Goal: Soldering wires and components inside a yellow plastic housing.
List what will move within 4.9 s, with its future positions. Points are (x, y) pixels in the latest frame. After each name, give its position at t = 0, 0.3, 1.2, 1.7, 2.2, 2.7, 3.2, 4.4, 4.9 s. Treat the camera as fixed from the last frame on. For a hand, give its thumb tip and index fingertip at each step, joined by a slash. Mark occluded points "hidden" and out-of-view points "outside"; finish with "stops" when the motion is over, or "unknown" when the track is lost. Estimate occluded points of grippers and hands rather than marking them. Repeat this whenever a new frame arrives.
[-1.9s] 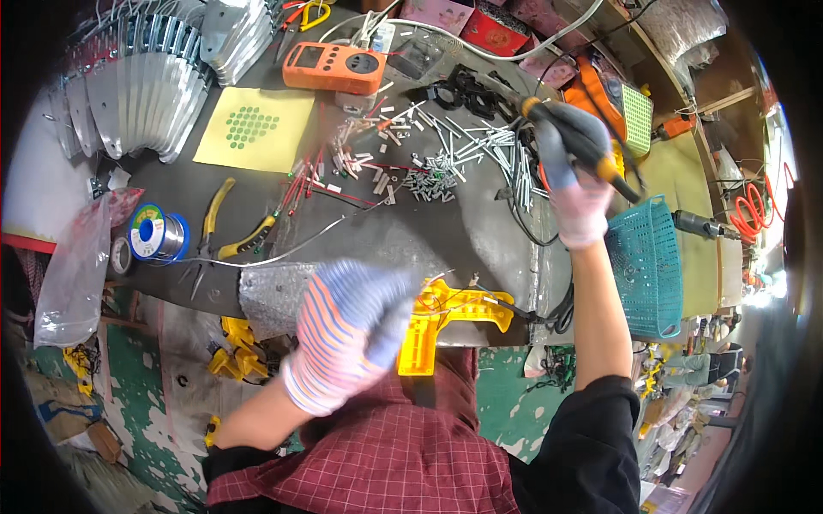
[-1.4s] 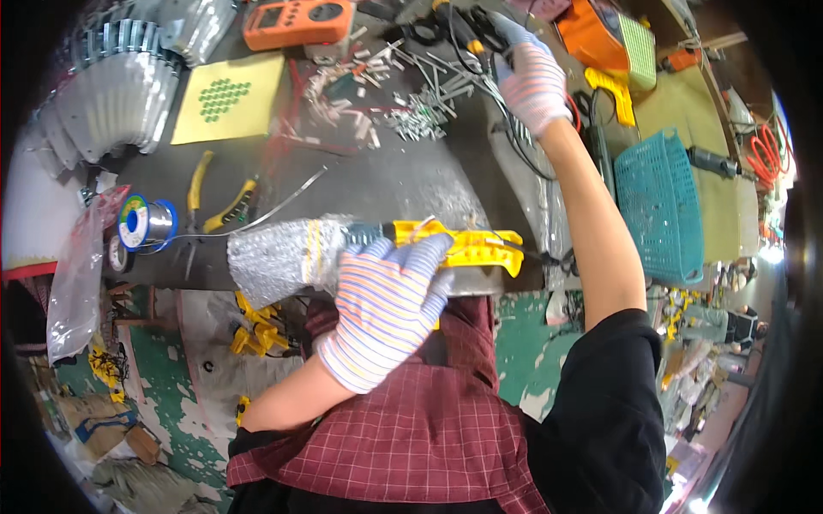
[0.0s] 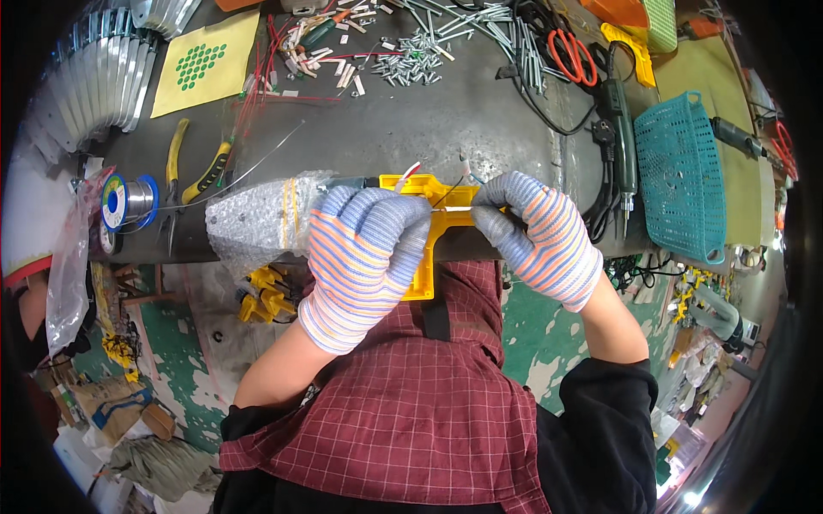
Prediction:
yellow housing with bubble-wrapped metal plate: (388, 206) (387, 204) (390, 197) (394, 183) stops
clear plastic bag: (72, 263) (72, 263) (72, 263) (72, 263) (72, 263) (79, 246) (71, 226) (59, 241) (59, 241)
white insulating sleeve: (457, 208) (452, 211) (441, 213) hidden hidden hidden hidden hidden (447, 161)
left hand: (416, 227)/(415, 210) (416, 222)/(415, 211) (420, 229)/(422, 211) (434, 199)/(441, 174) (132, 219)/(123, 205) (48, 223)/(41, 215) (90, 146)/(86, 154) (298, 179)/(223, 91) (342, 261)/(370, 243)
right hand: (479, 220)/(484, 206) (473, 221)/(478, 209) (533, 230)/(540, 194) (537, 204)/(549, 160) (563, 210)/(576, 180) (525, 197)/(527, 170) (538, 216)/(535, 194) (534, 250)/(507, 212) (501, 295)/(486, 265)

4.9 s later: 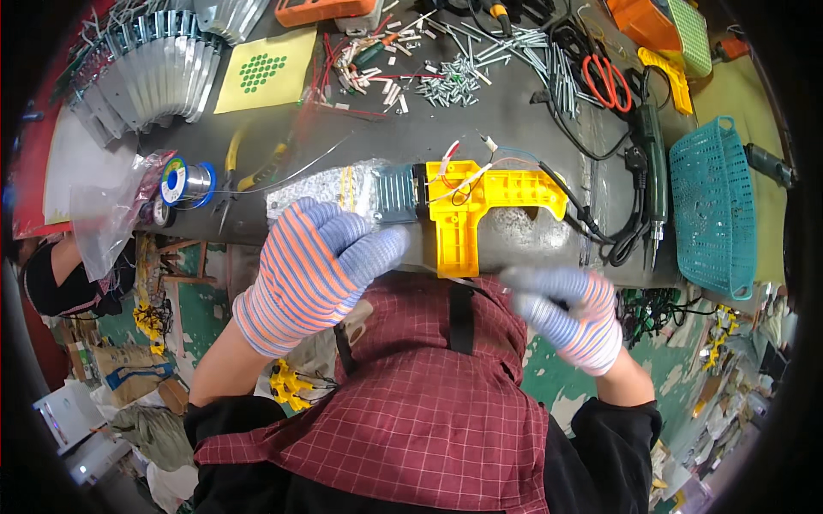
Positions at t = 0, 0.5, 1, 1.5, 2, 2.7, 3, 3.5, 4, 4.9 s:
yellow housing with bubble-wrapped metal plate: (427, 193) (423, 193) (419, 204) (415, 220) (411, 225) (419, 224) (426, 197) (432, 198) (434, 201) (438, 187)
small metal thermostat switch: hidden (573, 341) (577, 309) (545, 326) (537, 333) (502, 325) hidden hidden hidden (483, 311)
white insulating sleeve: (473, 177) (473, 177) (473, 177) (473, 177) (473, 177) (474, 260) (467, 199) (477, 174) stops
left hand: (371, 256)/(395, 241) (387, 238)/(388, 192) (382, 231)/(363, 210) (380, 238)/(367, 224) (382, 247)/(354, 232) (388, 249)/(352, 234) (401, 245)/(391, 206) (423, 231)/(444, 202) (430, 230)/(439, 204) (423, 223)/(438, 190)
right hand: (513, 305)/(501, 275) (578, 301)/(559, 281) (560, 264)/(531, 246) (536, 273)/(514, 252) (534, 279)/(509, 257) (493, 278)/(477, 265) (494, 238)/(478, 205) (473, 263)/(461, 220) (467, 264)/(455, 230) (479, 328)/(469, 274)

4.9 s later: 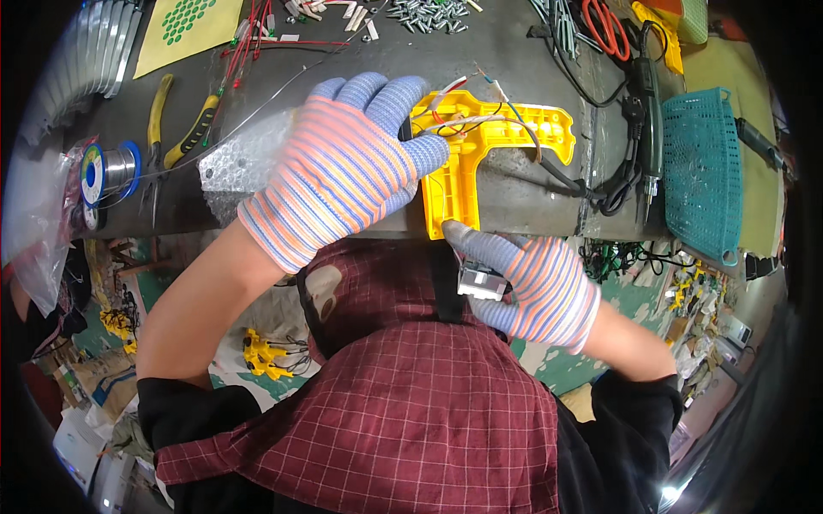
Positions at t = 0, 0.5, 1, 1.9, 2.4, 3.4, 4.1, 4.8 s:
yellow housing with bubble-wrapped metal plate: (417, 130) (417, 128) (413, 124) (405, 112) (405, 109) (405, 113) stops
small metal thermostat switch: (481, 279) (472, 255) (449, 202) (442, 200) (439, 196) (448, 199) stops
white insulating sleeve: (478, 120) (478, 120) (478, 120) (478, 120) (478, 120) (478, 120) (434, 162) (443, 187)
left hand: (401, 176)/(419, 135) (403, 176)/(417, 135) (402, 176)/(421, 137) (395, 165)/(409, 119) (390, 162)/(408, 119) (384, 170)/(410, 127) (436, 223)/(442, 193) (426, 227)/(450, 228)
right hand: (478, 298)/(461, 235) (446, 276)/(459, 225) (477, 243)/(448, 220) (459, 228)/(458, 186) (448, 236)/(451, 194) (460, 241)/(468, 199) (480, 188)/(471, 170) (486, 192)/(466, 177)

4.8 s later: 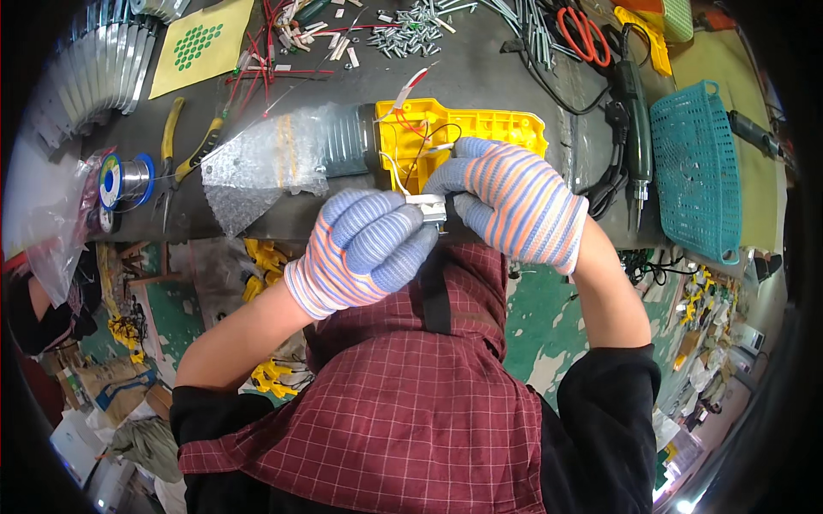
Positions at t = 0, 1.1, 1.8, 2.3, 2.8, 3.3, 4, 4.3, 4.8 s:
soldering iron: hidden hidden outside outside outside (624, 136) (553, 134) stops
strand of solder wire: hidden hidden hidden hidden hidden (356, 201) (377, 190) (381, 187) (387, 185)
white insulating sleeve: (422, 199) hidden (347, 65) hidden hidden hidden hidden hidden hidden
left hand: (409, 238)/(428, 236) (415, 234)/(424, 216) (337, 31)/(327, 23) (423, 297)/(435, 271) (323, 208)/(316, 194) (332, 205)/(329, 192) (346, 199)/(350, 181) (342, 198)/(357, 179) (352, 200)/(369, 177)
right hand: (462, 202)/(444, 190) (465, 192)/(465, 153) (493, 221)/(495, 187) (485, 271)/(473, 249) outside (662, 117)/(642, 106) (601, 116)/(586, 109) stops

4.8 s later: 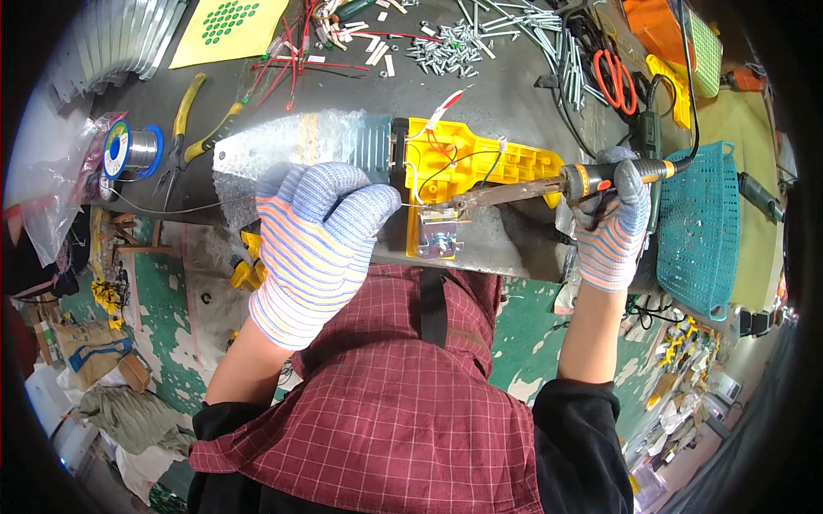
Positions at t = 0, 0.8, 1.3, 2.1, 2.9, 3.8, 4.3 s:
soldering iron: (576, 181) (577, 182) (577, 183) (577, 184) (577, 190) (594, 189) (594, 187)
strand of solder wire: (406, 206) (184, 216) (184, 216) hidden hidden hidden hidden
left hand: (368, 214)/(391, 195) (354, 164)/(336, 146) (444, 110)/(440, 82) (435, 187)/(452, 165) stops
right hand: (625, 167)/(610, 158) (626, 172)/(613, 161) (621, 166)/(611, 160) (630, 174)/(616, 162) (634, 177)/(620, 164) (648, 179)/(637, 171) (648, 181)/(636, 169)

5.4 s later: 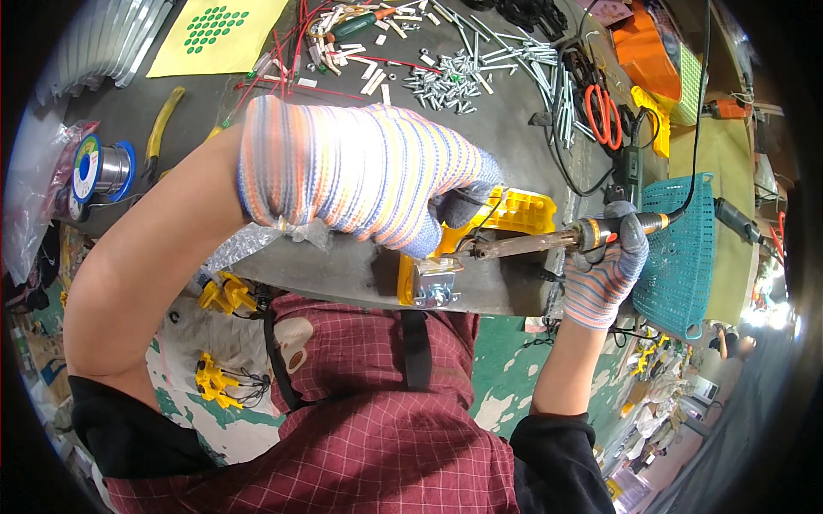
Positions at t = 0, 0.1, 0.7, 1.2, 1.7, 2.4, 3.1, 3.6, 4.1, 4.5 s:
strand of solder wire: hidden hidden hidden (395, 217) (434, 259) (446, 262) (184, 194) (184, 194) (184, 194) hidden
left hand: (421, 237)/(445, 215) (427, 236)/(446, 216) (445, 229)/(450, 209) (370, 233)/(369, 199) (389, 270)/(409, 246) (398, 268)/(424, 254) (446, 157)/(467, 124) (483, 196)/(476, 178) (501, 177)/(502, 167) (455, 238)/(463, 240)

